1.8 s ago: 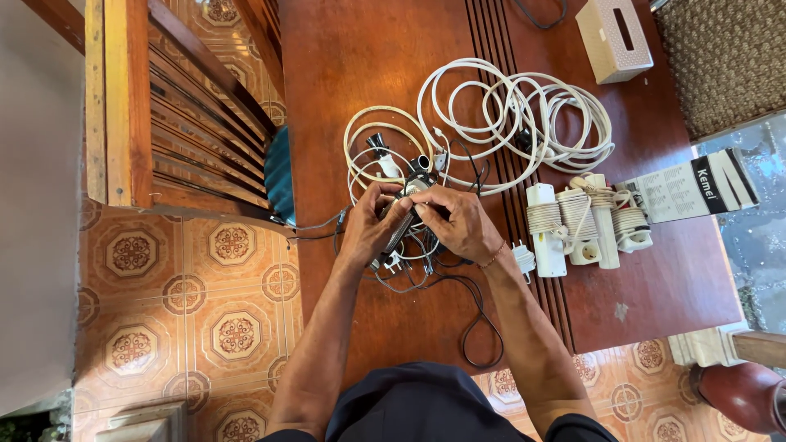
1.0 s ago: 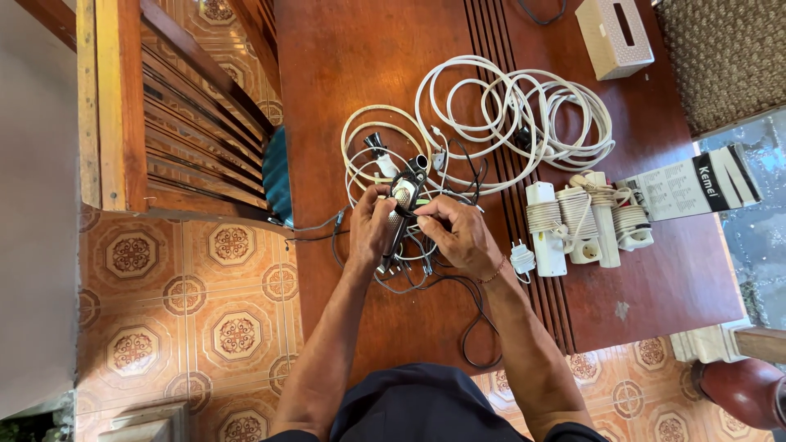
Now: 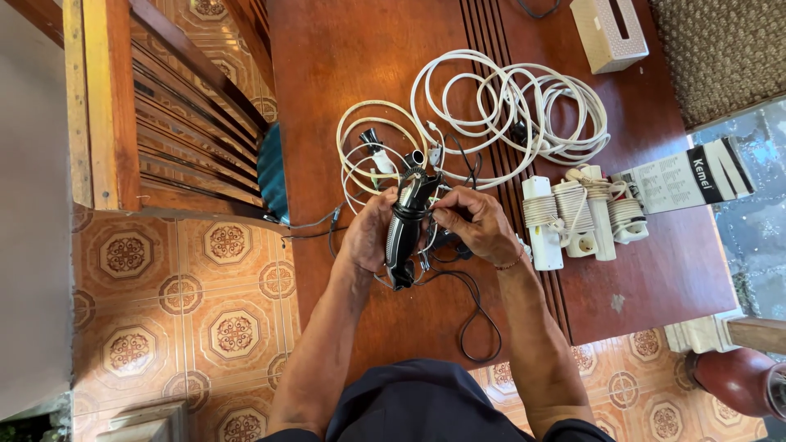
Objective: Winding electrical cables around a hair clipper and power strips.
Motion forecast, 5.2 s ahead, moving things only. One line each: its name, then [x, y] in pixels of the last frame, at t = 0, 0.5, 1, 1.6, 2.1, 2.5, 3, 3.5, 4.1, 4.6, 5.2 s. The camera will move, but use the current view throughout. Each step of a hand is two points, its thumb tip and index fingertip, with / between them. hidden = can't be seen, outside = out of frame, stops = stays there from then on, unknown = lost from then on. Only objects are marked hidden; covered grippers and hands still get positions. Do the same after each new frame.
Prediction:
black and silver hair clipper with wound cord: [405, 228] [410, 236] [412, 241] [419, 230] [414, 204] [397, 209] [402, 214] [405, 228] [407, 235] stops
left hand: [393, 192]/[411, 194] [399, 198]/[431, 207] [402, 199]/[435, 201] [396, 184]/[424, 202] [446, 235]/[414, 191] [423, 215]/[393, 188] [415, 219]/[400, 185] [407, 227]/[412, 198] [403, 217]/[417, 208] [386, 206]/[423, 212] [392, 200]/[422, 212]
right hand: [433, 214]/[437, 214] [438, 216]/[435, 212] [440, 217]/[417, 181] [442, 203]/[431, 186] [423, 203]/[436, 179] [417, 208]/[430, 189] [430, 205]/[432, 199] [436, 208]/[438, 205] [434, 216]/[437, 214] [443, 213]/[439, 211] [442, 213]/[436, 206]

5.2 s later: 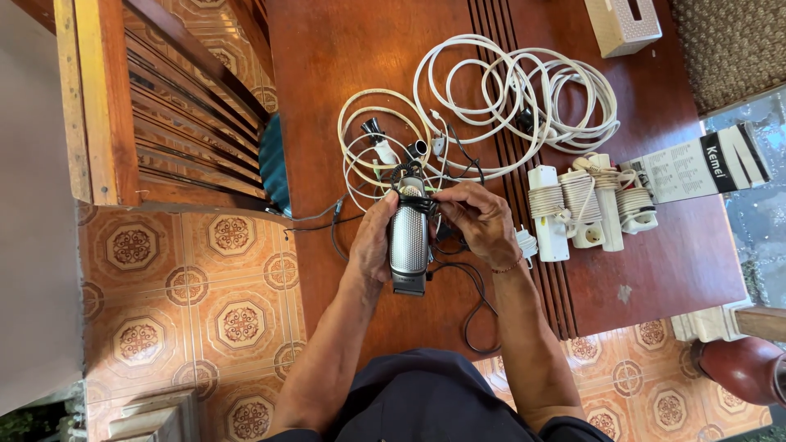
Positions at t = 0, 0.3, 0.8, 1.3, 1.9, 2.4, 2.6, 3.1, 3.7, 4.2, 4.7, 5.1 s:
black and silver hair clipper with wound cord: [409, 232] [408, 232] [407, 229] [410, 222] [414, 221] [419, 221] [418, 218] [419, 222] [419, 230] [418, 240] [414, 246] [409, 245]
left hand: [390, 192]/[421, 204] [391, 196]/[422, 201] [394, 192]/[414, 196] [392, 185]/[394, 188] [423, 205]/[400, 179] [421, 201]/[401, 181] [417, 200]/[395, 182] [418, 204]/[403, 181] [417, 215]/[405, 191] [413, 229]/[408, 197] [398, 241]/[406, 203] [391, 229]/[402, 208]
right hand: [441, 205]/[435, 198] [444, 199]/[441, 196] [445, 204]/[441, 197] [411, 221]/[426, 188] [423, 200]/[428, 182] [431, 194]/[437, 181] [428, 192]/[435, 186] [440, 188]/[439, 183] [453, 195]/[445, 194] [458, 204]/[454, 202] [457, 220]/[457, 219] [449, 220]/[422, 182]

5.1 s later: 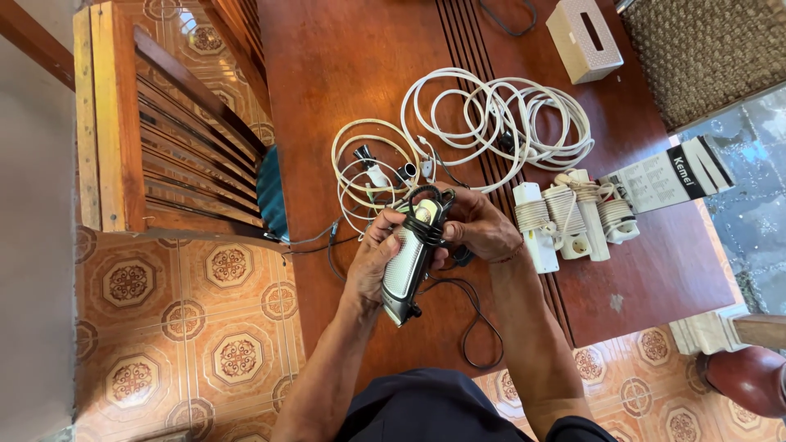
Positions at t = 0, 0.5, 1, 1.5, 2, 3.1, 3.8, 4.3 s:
black and silver hair clipper with wound cord: [411, 253] [417, 231] [416, 222] [409, 226] [413, 229] [422, 248] [406, 245] [409, 243]
left hand: [394, 238]/[403, 219] [399, 209]/[411, 196] [437, 233]/[409, 182] [409, 221]/[400, 179] [416, 234]/[408, 187] [409, 246]/[417, 210] [402, 219]/[408, 205] [387, 207]/[414, 214]
right hand: [449, 228]/[421, 195] [441, 209]/[431, 185] [424, 203]/[431, 186] [437, 211]/[437, 204] [442, 209]/[444, 208] [451, 217]/[427, 202] [408, 224]/[407, 196] [427, 226]/[423, 221]

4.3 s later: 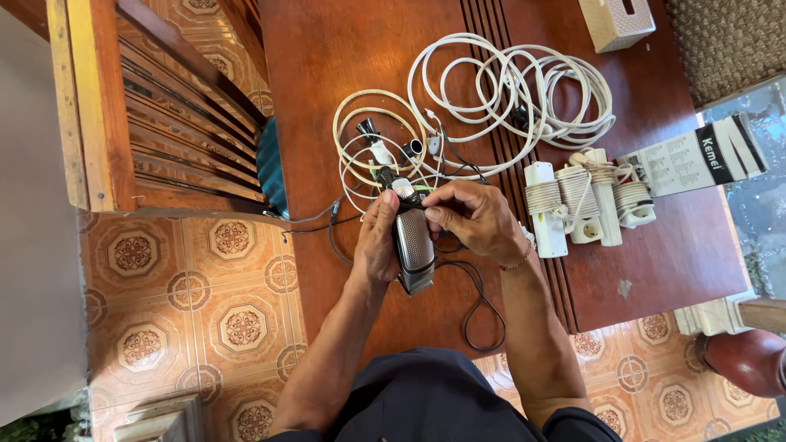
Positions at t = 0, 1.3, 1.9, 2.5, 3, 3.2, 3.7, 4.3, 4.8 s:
black and silver hair clipper with wound cord: [410, 231] [407, 234] [407, 236] [402, 235] [392, 225] [394, 227] [391, 233] [391, 235] [394, 244]
left hand: [388, 192]/[417, 199] [362, 193]/[406, 183] [362, 194]/[407, 188] [368, 196]/[399, 195] [378, 212]/[375, 181] [370, 210]/[379, 182] [368, 207]/[387, 191] [363, 204]/[395, 205] [361, 210]/[411, 218]
right hand: [430, 213]/[426, 208] [427, 211]/[422, 206] [430, 215]/[423, 206] [400, 234]/[419, 216] [398, 232]/[403, 217] [398, 229]/[404, 216] [400, 217]/[409, 213] [416, 225]/[419, 218] [430, 216]/[430, 215]

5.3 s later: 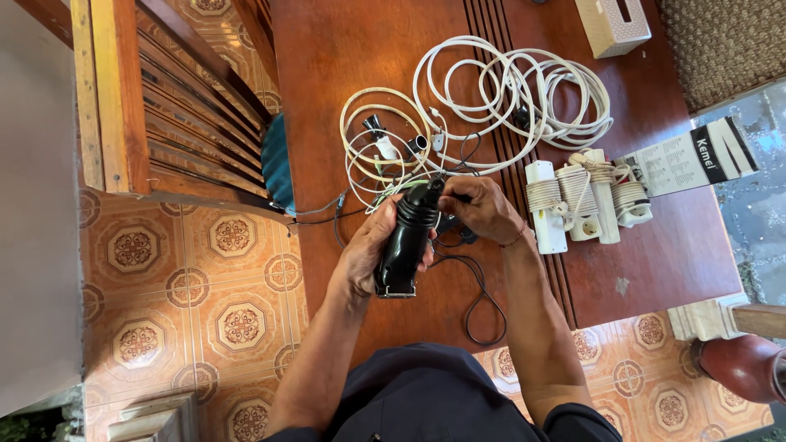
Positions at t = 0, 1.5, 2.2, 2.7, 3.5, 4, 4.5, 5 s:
black and silver hair clipper with wound cord: [408, 237] [402, 208] [394, 192] [397, 204] [400, 211] [406, 218] [418, 228] [412, 224]
left hand: [381, 203]/[420, 198] [410, 230]/[400, 185] [407, 211]/[382, 174] [403, 209]/[387, 178] [389, 205]/[406, 193] [388, 211]/[417, 195] [403, 225]/[422, 206] [398, 215]/[409, 203]
right hand: [436, 202]/[438, 204] [421, 199]/[430, 198] [421, 203]/[421, 208] [423, 204]/[423, 212] [424, 206]/[424, 216] [431, 206]/[429, 208] [445, 213]/[436, 205] [437, 219]/[431, 205]

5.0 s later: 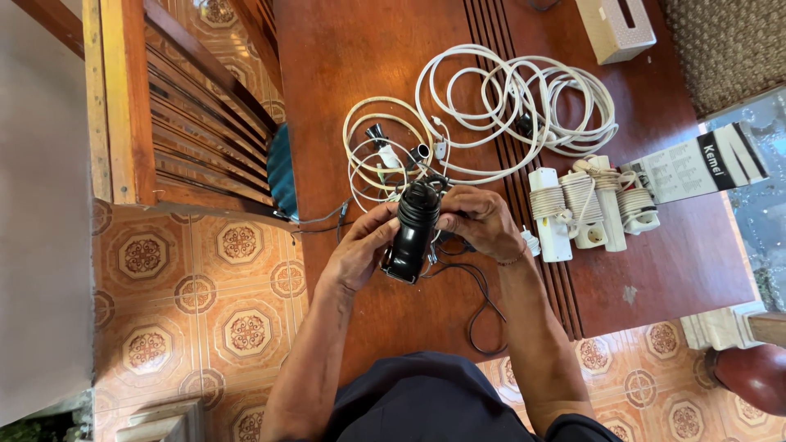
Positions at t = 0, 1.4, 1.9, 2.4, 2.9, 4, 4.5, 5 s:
left hand: [398, 221]/[410, 209] [424, 230]/[425, 206] [420, 221]/[407, 201] [411, 219]/[411, 201] [407, 222]/[418, 204] [391, 202]/[418, 194] [413, 220]/[416, 202] [410, 213]/[424, 208]
right hand: [437, 224]/[431, 211] [439, 208]/[441, 211] [437, 199]/[443, 197] [438, 201]/[439, 201] [442, 210]/[440, 213] [443, 213]/[441, 216] [437, 218]/[435, 217] [439, 221]/[440, 220]

